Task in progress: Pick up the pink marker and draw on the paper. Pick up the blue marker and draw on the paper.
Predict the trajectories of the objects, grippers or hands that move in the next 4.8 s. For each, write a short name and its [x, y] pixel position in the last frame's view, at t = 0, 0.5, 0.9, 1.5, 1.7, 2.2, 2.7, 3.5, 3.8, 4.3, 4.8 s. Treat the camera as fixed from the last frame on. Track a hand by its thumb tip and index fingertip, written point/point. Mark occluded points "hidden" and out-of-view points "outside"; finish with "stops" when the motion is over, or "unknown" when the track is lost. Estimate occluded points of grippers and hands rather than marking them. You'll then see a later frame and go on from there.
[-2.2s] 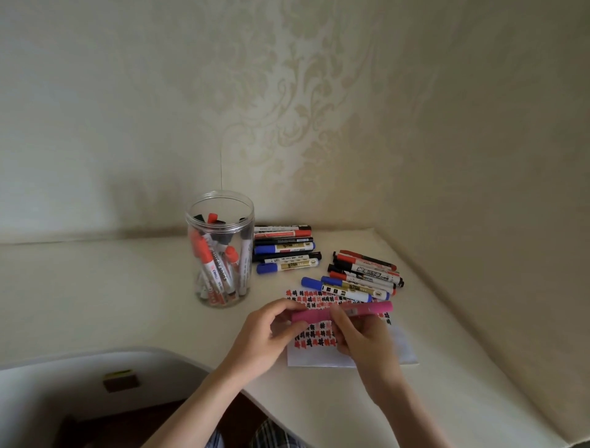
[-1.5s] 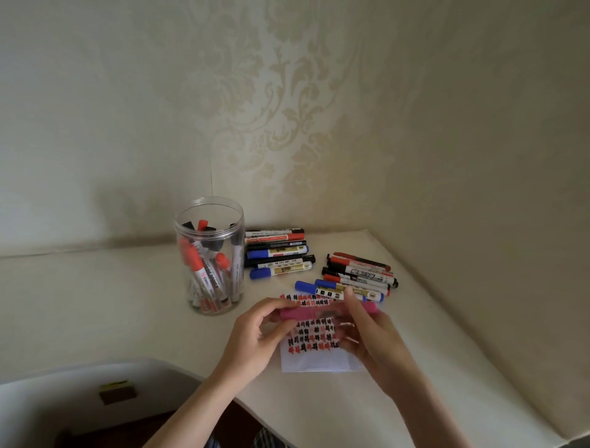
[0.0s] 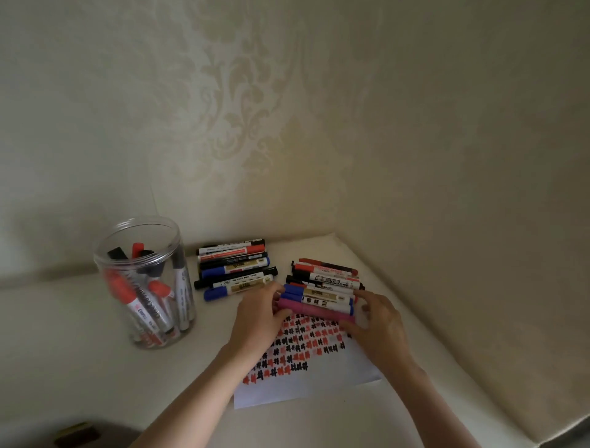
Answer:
pink marker: [315, 310] [315, 288] [313, 319] stops
white marker with blue cap: [238, 287] [238, 287] [240, 285] [247, 299] [264, 297] [285, 342] [285, 348] [257, 362] [293, 381] [341, 330] [323, 335]
left hand: [292, 308]/[289, 291] [302, 356]/[298, 318] [270, 361]/[269, 322] [223, 378]/[234, 349] [221, 380]/[230, 346] [249, 362]/[252, 351] [262, 363]/[266, 368] [240, 334]/[259, 332] [210, 315]/[221, 322] [257, 344]/[256, 343] [269, 374]/[267, 358]
right hand: [341, 318]/[354, 289] [323, 287]/[317, 278] [277, 291]/[266, 273] [251, 301]/[258, 288] [263, 305]/[267, 308] [274, 339]/[272, 363] [260, 350]/[275, 383] [251, 358]/[261, 389] [279, 381]/[276, 396] [320, 345]/[306, 328] [294, 345]/[297, 355]

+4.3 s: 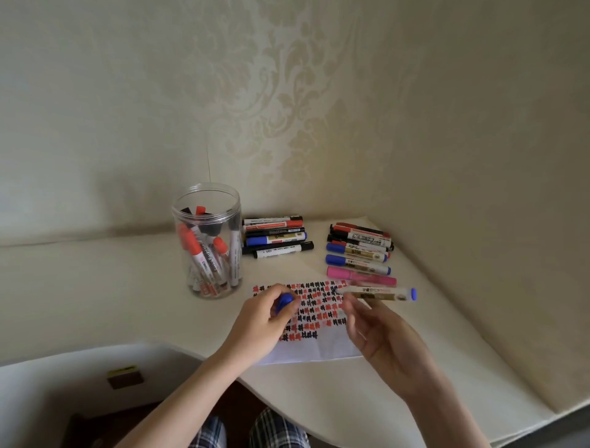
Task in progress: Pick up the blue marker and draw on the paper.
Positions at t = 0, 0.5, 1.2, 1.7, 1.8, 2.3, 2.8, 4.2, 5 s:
white marker with blue cap: [378, 294] [358, 300] [352, 301] [353, 300] [351, 301] [351, 302] [368, 297] [304, 286] [366, 282]
left hand: [300, 301]/[298, 301] [308, 329]/[306, 316] [307, 330]/[305, 317] [306, 331]/[305, 317] [306, 330]/[305, 317] [309, 331]/[305, 320] [298, 304]/[304, 302] [279, 296]/[279, 289] [281, 266]/[285, 248]
right hand: [358, 305]/[345, 291] [332, 306]/[334, 315] [331, 316]/[333, 317] [331, 316]/[336, 323] [328, 317]/[333, 323] [328, 318]/[335, 324] [341, 309]/[338, 308] [310, 275]/[311, 288] [367, 285]/[363, 272]

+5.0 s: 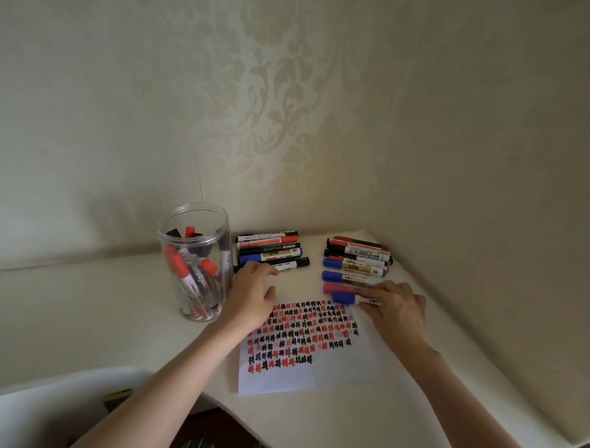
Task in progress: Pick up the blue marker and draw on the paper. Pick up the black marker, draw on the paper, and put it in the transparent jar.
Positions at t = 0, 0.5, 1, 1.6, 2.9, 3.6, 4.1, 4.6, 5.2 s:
white marker with blue cap: [363, 299] [359, 287] [366, 290] stops
white marker with black cap: [284, 265] [282, 267] [316, 298] [335, 315] [358, 333] [356, 330] [354, 329] [363, 326] [346, 315]
left hand: [274, 285]/[278, 266] [262, 281]/[270, 255] [313, 305]/[312, 307] [314, 328]/[315, 326] [314, 369]/[310, 338] [314, 367]/[312, 337] [315, 367]/[311, 338] [314, 368]/[311, 329] [277, 341]/[284, 323]
right hand: [364, 302]/[360, 289] [356, 292]/[349, 281] [321, 312]/[316, 281] [318, 311]/[317, 331] [327, 337]/[332, 352] [325, 339]/[332, 354] [325, 341]/[332, 352] [331, 335]/[336, 346] [322, 313]/[317, 333]

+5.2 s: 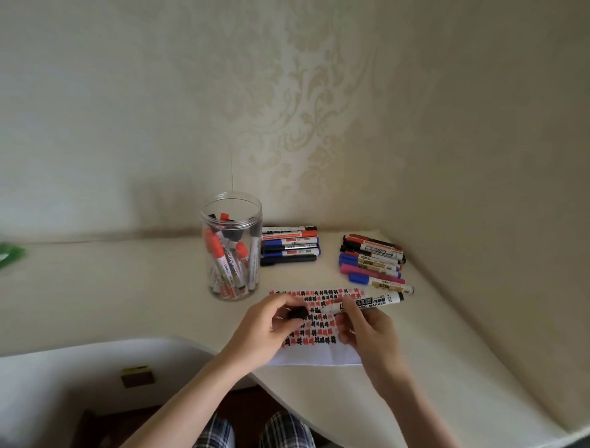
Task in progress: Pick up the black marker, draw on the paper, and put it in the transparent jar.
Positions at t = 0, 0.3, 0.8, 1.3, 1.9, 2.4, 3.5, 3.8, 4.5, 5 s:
white marker with black cap: [364, 302] [346, 304] [331, 305] [291, 296] [205, 170] [226, 226] hidden hidden hidden hidden
all-black marker: [289, 259] [289, 259] [289, 259] [289, 259] [289, 259] [289, 259] [286, 289] [319, 311] [341, 318] [384, 309]
transparent jar of markers: [232, 247] [232, 247] [232, 247] [232, 247] [232, 247] [232, 248] [202, 233] stops
left hand: [300, 321]/[306, 305] [302, 320]/[306, 302] [298, 320]/[299, 306] [266, 290]/[261, 268] [190, 143]/[172, 121] [236, 202]/[228, 202] [268, 272]/[268, 244] [292, 314]/[296, 305] [325, 328]/[331, 316] [331, 346]/[330, 319]
right hand: [342, 298]/[337, 316] [333, 298]/[328, 313] [310, 301]/[312, 325] [315, 305]/[308, 310] [277, 255]/[274, 256] [303, 265]/[301, 265] [283, 291]/[283, 284] [314, 312]/[316, 307] [329, 312]/[327, 334] [360, 301]/[355, 307]

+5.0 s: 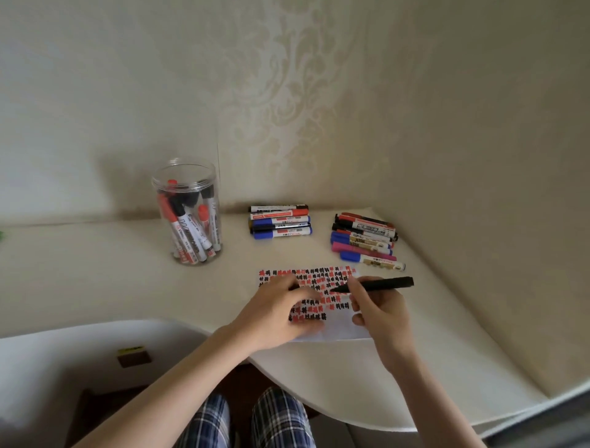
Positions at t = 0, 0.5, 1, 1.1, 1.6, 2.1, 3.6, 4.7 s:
all-black marker: [374, 285] [336, 279] [331, 283] [330, 282] [333, 283] [333, 284] [282, 277] [176, 208]
left hand: [322, 323]/[321, 297] [296, 313]/[298, 294] [294, 309]/[295, 293] [293, 309]/[295, 294] [294, 309]/[296, 294] [294, 311]/[297, 295] [253, 288]/[254, 274] [170, 193]/[150, 174]
right hand: [351, 279]/[346, 285] [313, 281]/[315, 286] [313, 289]/[315, 295] [313, 289]/[315, 296] [314, 289]/[316, 296] [314, 290]/[316, 297] [273, 271]/[269, 283] [198, 236]/[201, 235]

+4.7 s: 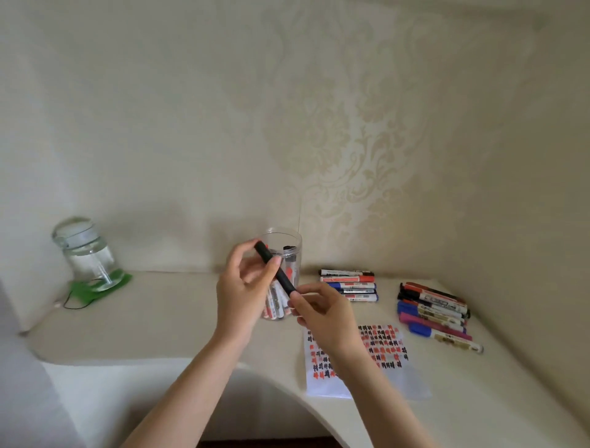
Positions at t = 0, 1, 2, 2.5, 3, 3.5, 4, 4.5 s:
all-black marker: [276, 269] [275, 251] [282, 284] stops
slim black marker with white label: [355, 291] [355, 291] [348, 305] [377, 338] [384, 339] [422, 341] [415, 353] [412, 352]
left hand: [278, 258]/[265, 242] [287, 236]/[275, 230] [331, 345]/[329, 339] [353, 349]/[345, 320] [365, 343]/[363, 345] [363, 365]/[357, 334] [374, 375]/[370, 349] [374, 374]/[369, 348]
right hand: [292, 294]/[294, 294] [357, 297]/[355, 295] [355, 310]/[355, 301] [378, 338]/[380, 340] [367, 334]/[366, 356] [401, 336]/[396, 340] [385, 353]/[386, 365] [383, 357]/[388, 374]

